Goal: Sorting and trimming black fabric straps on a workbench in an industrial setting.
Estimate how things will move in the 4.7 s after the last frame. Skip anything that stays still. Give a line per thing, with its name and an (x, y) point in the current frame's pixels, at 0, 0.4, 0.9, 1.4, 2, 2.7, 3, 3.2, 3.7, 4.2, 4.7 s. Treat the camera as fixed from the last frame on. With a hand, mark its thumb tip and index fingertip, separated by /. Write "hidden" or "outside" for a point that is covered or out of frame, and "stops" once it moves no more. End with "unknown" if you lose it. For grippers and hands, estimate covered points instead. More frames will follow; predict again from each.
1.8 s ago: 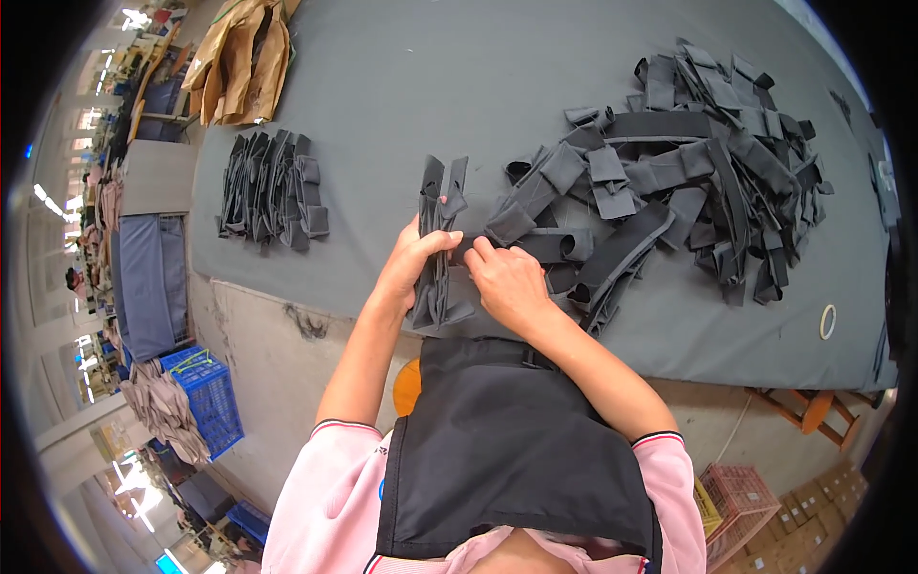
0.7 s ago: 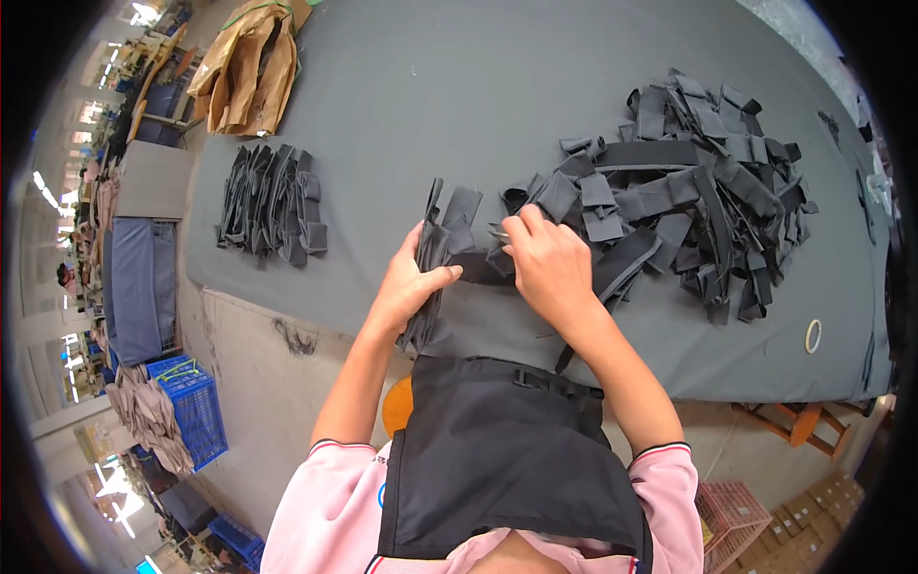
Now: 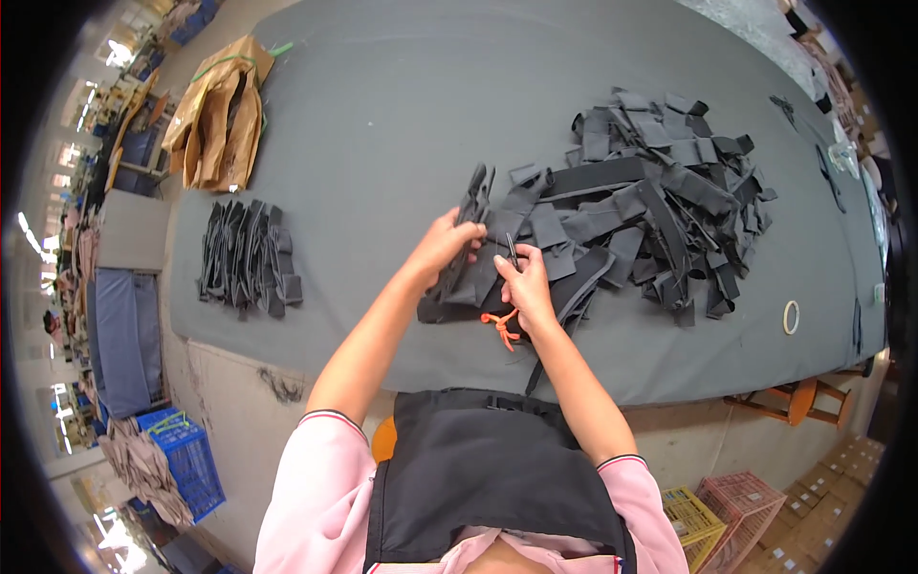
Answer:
thread snips with orange cord: (514, 254) (527, 292) (533, 335) (484, 221) (561, 261) (437, 210) (447, 242) (419, 221) (423, 248) (388, 245) (435, 204)
bundle of black straps: (462, 241) (456, 270) (398, 287) (417, 287) (415, 215) (378, 301) (371, 290) (377, 275) (346, 284) (344, 298) (313, 268)
black fabric strap: hidden hidden hidden hidden hidden hidden (403, 217) (404, 215) (377, 235) stops
left hand: (481, 226)/(478, 222) (458, 253)/(484, 264) (416, 294)/(426, 276) (427, 299)/(443, 269) (431, 218)/(439, 196) (387, 297)/(396, 279) (368, 310)/(398, 268) (407, 307)/(405, 265) (353, 294)/(361, 262) (354, 312)/(357, 277) (322, 273)/(328, 256)
right hand: (496, 258)/(513, 249) (501, 303)/(506, 281) (529, 301)/(522, 288) (469, 235)/(465, 220) (549, 245)/(551, 243) (432, 221)/(441, 200) (422, 211)/(425, 206) (401, 202)/(408, 205) (432, 256)/(434, 239) (392, 251)/(390, 239) (414, 210)/(422, 206)

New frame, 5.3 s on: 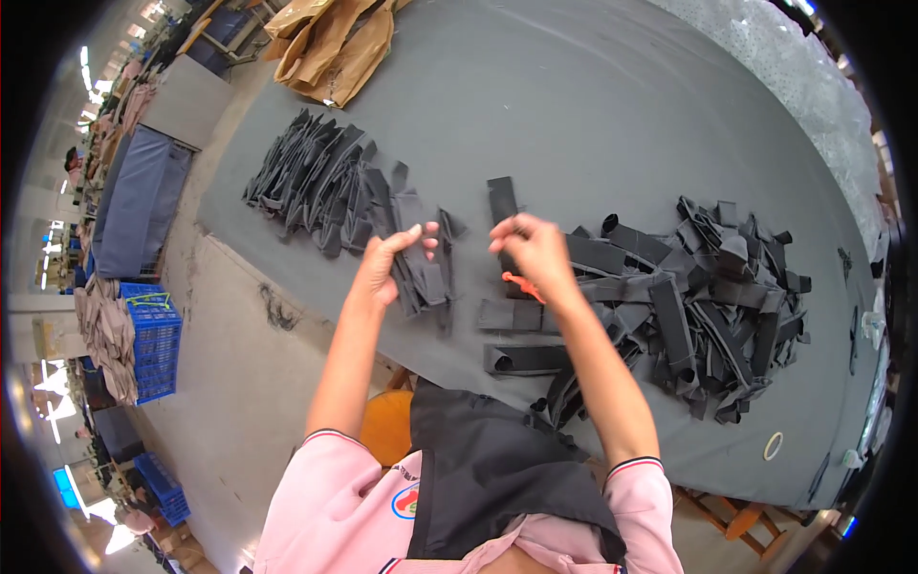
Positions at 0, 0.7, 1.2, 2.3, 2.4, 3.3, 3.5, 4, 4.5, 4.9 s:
thread snips with orange cord: (518, 244) (488, 226) (478, 363) (480, 295) (498, 253) (602, 365) (575, 389) (635, 300) (580, 232) (599, 314)
bundle of black straps: (406, 244) (382, 306) (433, 305) (354, 301) (349, 305) (470, 313) (466, 328) (504, 279) (519, 283) (472, 267)
black fabric strap: (446, 265) (458, 286) (431, 293) hidden hidden hidden hidden hidden hidden hidden
black fabric strap: (505, 215) (505, 215) (505, 215) (505, 215) (505, 215) (564, 312) (541, 326) (570, 295) (539, 274) (486, 259)
left hand: (418, 230)/(427, 226) (394, 302)/(402, 294) (402, 283)/(451, 282) (350, 301)/(368, 284) (340, 302)/(369, 285) (486, 305)/(496, 316) (481, 318)/(485, 323) (503, 323)/(507, 251) (535, 290)/(538, 271) (472, 259)/(496, 266)
right hand: (511, 242)/(497, 235) (467, 233)/(482, 214) (481, 364)/(475, 365) (483, 303)/(485, 286) (493, 265)/(504, 234) (577, 361)/(582, 353) (554, 382)/(552, 375) (614, 292)/(611, 297) (554, 217)/(553, 221) (592, 300)/(600, 278)

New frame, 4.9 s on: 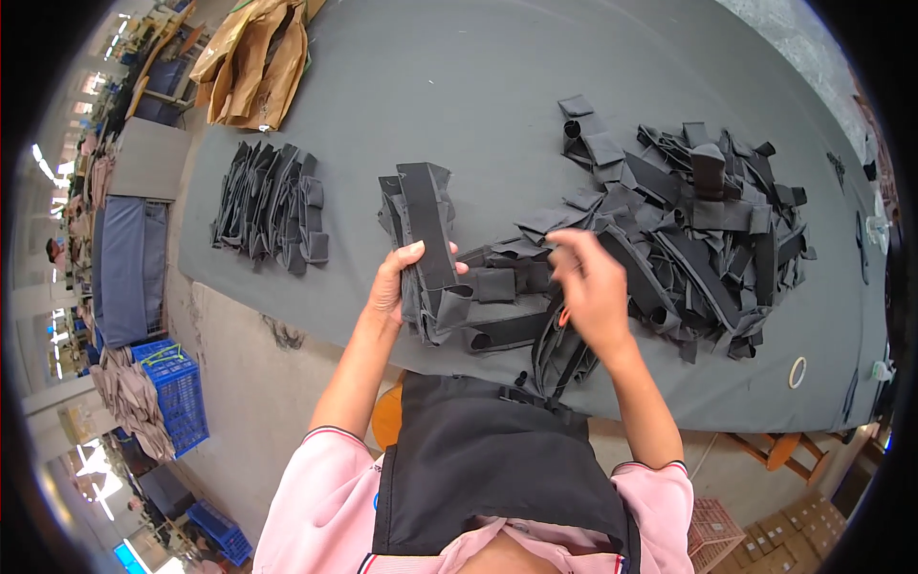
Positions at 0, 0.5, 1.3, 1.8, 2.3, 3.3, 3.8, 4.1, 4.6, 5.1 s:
thread snips with orange cord: (562, 273) (491, 277) (534, 321) (462, 314) (487, 308) (647, 286) hidden hidden hidden hidden
bundle of black straps: (423, 251) (420, 257) (308, 256) (291, 197) hidden hidden hidden hidden hidden hidden
bundle of black straps: hidden hidden hidden hidden hidden hidden (545, 312) (545, 312) (473, 332) (387, 310)
tangled heap of black straps: (688, 237) (688, 237) (688, 237) (688, 237) (688, 237) (694, 224) (735, 173) (725, 188) (706, 214) (706, 214)
left hand: (419, 243)/(449, 244) (426, 253)/(443, 248) (313, 258)/(329, 238) (291, 213)/(255, 170) (300, 180)/(296, 147) (537, 240)/(558, 194) (492, 46)/(495, 43) outside (469, 345)/(492, 298) (391, 303)/(396, 293)
right hand: (552, 259)/(555, 233) (497, 285)/(498, 272) (522, 329)/(534, 307) (450, 320)/(457, 299) (477, 288)/(478, 292) (634, 279)/(643, 273) unknown

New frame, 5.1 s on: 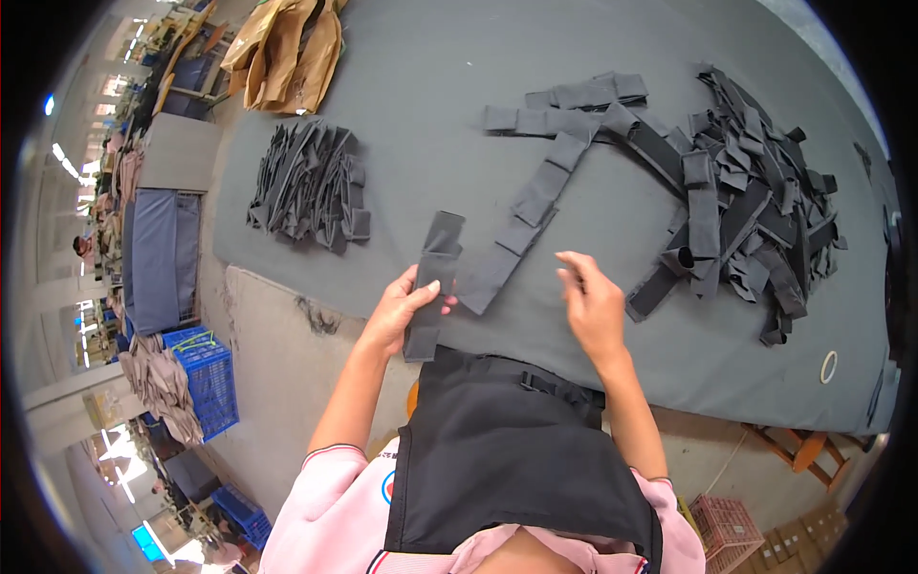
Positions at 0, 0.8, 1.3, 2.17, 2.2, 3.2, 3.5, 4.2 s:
thread snips with orange cord: hidden (495, 273) (535, 285) (517, 245) (517, 245) (565, 225) (553, 294) (509, 221)
bundle of black straps: (433, 284) (409, 291) (472, 265) (444, 278) (444, 279) (505, 186) (524, 244) (446, 230)
black fabric strap: (502, 258) (502, 258) (518, 294) (450, 285) (449, 287) hidden hidden hidden
left hand: (436, 279)/(440, 270) (416, 282)/(425, 279) (480, 247)/(496, 265) (439, 263)/(472, 268) (439, 263)/(472, 268) (520, 204)/(500, 164) (538, 250)/(534, 237) (462, 229)/(460, 226)
right hand: (561, 270)/(565, 257) (501, 287)/(504, 275) (517, 289)/(509, 293) (515, 254)/(523, 235) (519, 260)/(526, 240) (546, 226)/(550, 223) (524, 280)/(550, 260) (514, 232)/(520, 214)

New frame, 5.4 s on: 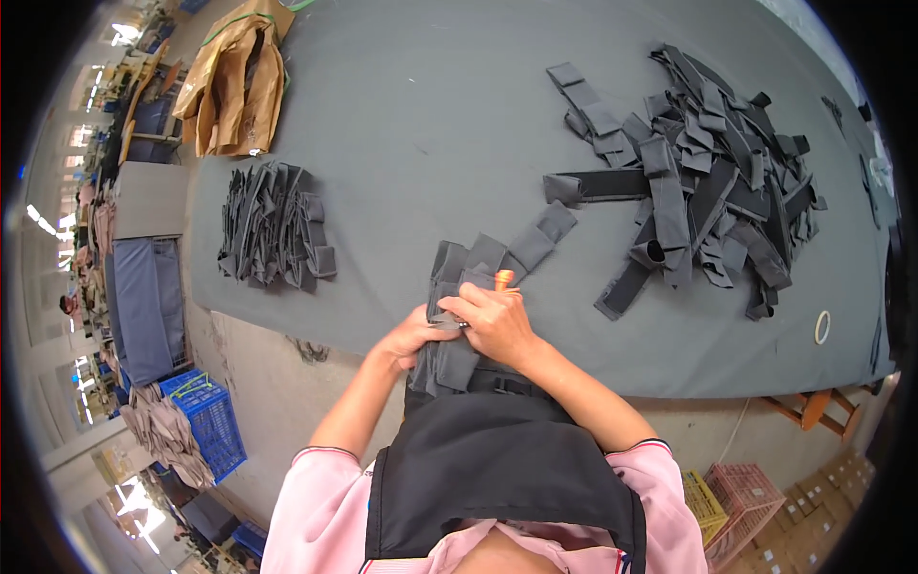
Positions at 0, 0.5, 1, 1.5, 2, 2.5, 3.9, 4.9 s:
thread snips with orange cord: (452, 321) (516, 258) (465, 260) (460, 259) (464, 248) (453, 260) hidden (456, 280)
bundle of black straps: (449, 319) (396, 311) (398, 307) (396, 305) (387, 306) (375, 311) (362, 309) (377, 329)
black fabric strap: (534, 244) (534, 244) (534, 244) (534, 244) (534, 244) (534, 244) (395, 277) (370, 314)
left hand: (457, 330)/(466, 306) (399, 333)/(415, 297) (403, 326)/(417, 288) (401, 327)/(416, 288) (390, 330)/(402, 286) (384, 339)/(395, 302) (372, 313)/(374, 288) (372, 329)/(392, 326)
right hand: (463, 315)/(451, 303) (516, 272)/(525, 250) (473, 271)/(472, 252) (470, 269)/(473, 257) (473, 259)/(477, 240) (463, 268)/(466, 253) (481, 334)/(472, 310) (463, 290)/(465, 275)

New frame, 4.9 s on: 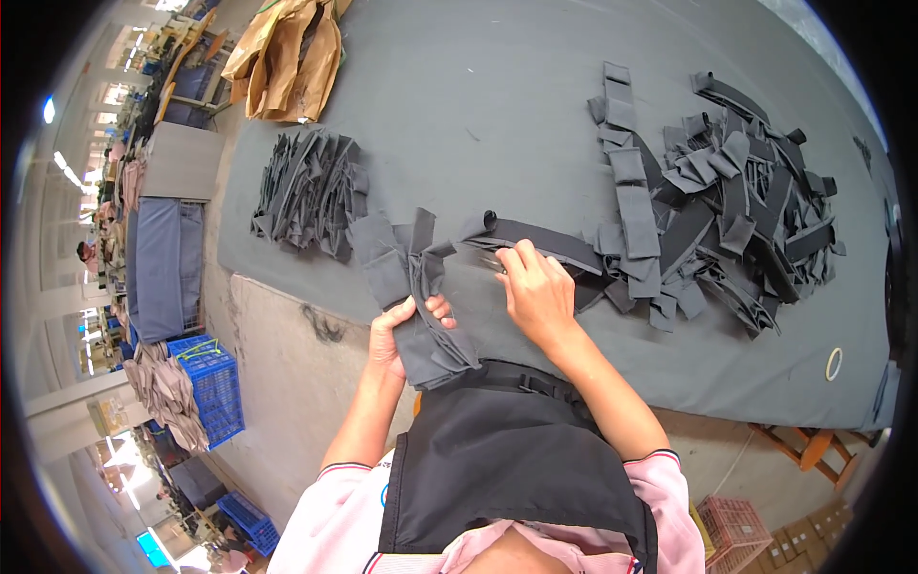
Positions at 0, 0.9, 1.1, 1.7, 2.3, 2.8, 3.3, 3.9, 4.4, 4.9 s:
thread snips with orange cord: (495, 264) (567, 283) (565, 285) hidden hidden (601, 254) (573, 213) (620, 172) (786, 193) hidden
bundle of black straps: (412, 301) (555, 227) (570, 229) (635, 25) (560, 59) (501, 247) (504, 246) (368, 198) (371, 201) hidden
tangled heap of black straps: (724, 201) (724, 201) (724, 201) (767, 200) (788, 184) (742, 166) (742, 166) (742, 166) (767, 162) (846, 157)
left hand: (407, 300)/(426, 301) (537, 257)/(563, 190) (544, 273)/(569, 199) outside (538, 92)/(535, 75) (507, 256)/(506, 242) (509, 256)/(508, 237) (371, 223)/(336, 174) (332, 176)/(314, 147) (540, 152)/(544, 111)
right hand: (500, 275)/(504, 259) (550, 278)/(547, 265) (552, 276)/(549, 260) (657, 262)/(648, 220) (767, 259)/(758, 236) (599, 269)/(610, 248) (585, 229)/(586, 220) (614, 181)/(623, 168) (757, 193)/(771, 195) unknown

